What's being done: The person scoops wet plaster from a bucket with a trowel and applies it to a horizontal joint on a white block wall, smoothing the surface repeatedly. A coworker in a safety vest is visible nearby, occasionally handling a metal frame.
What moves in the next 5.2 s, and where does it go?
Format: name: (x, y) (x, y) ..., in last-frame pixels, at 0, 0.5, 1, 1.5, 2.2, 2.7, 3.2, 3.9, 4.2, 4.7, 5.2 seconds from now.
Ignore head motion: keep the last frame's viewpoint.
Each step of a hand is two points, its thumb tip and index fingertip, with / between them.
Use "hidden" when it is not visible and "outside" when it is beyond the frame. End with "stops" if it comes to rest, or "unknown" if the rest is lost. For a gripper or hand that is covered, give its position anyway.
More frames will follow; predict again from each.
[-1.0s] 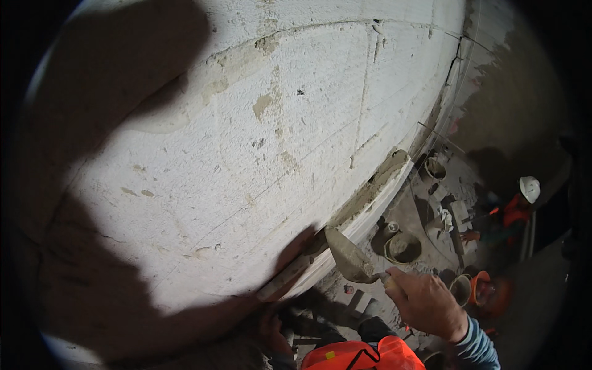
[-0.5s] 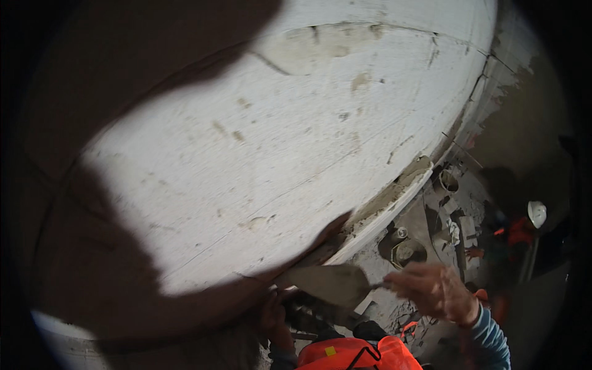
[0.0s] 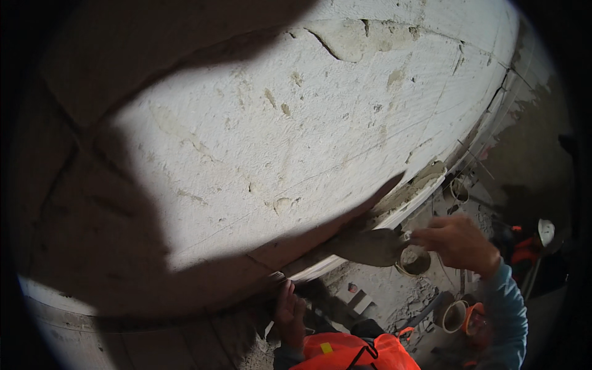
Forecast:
pointed metal trowel: (375, 248) (391, 234) (370, 244) (368, 238) (461, 207) (424, 281) (413, 271) (423, 268) (425, 267) (347, 226) (338, 230)
left hand: (304, 301)/(287, 285) (304, 299)/(288, 284) (303, 299)/(288, 284) (295, 318)/(280, 308) (305, 299)/(303, 291) (334, 315)/(329, 314) (332, 338)/(326, 337) (341, 337)/(333, 334) (343, 337)/(331, 331) (299, 291)/(281, 282) (306, 279)/(285, 268)
right hand: (424, 250)/(414, 239) (436, 237)/(431, 228) (410, 241)/(403, 230) (425, 233)/(418, 219) (482, 240)/(484, 228) (424, 293)/(424, 295) (419, 281)/(419, 280) (430, 279)/(430, 279) (446, 278)/(444, 274) (397, 235)/(393, 227) (390, 241)/(382, 236)

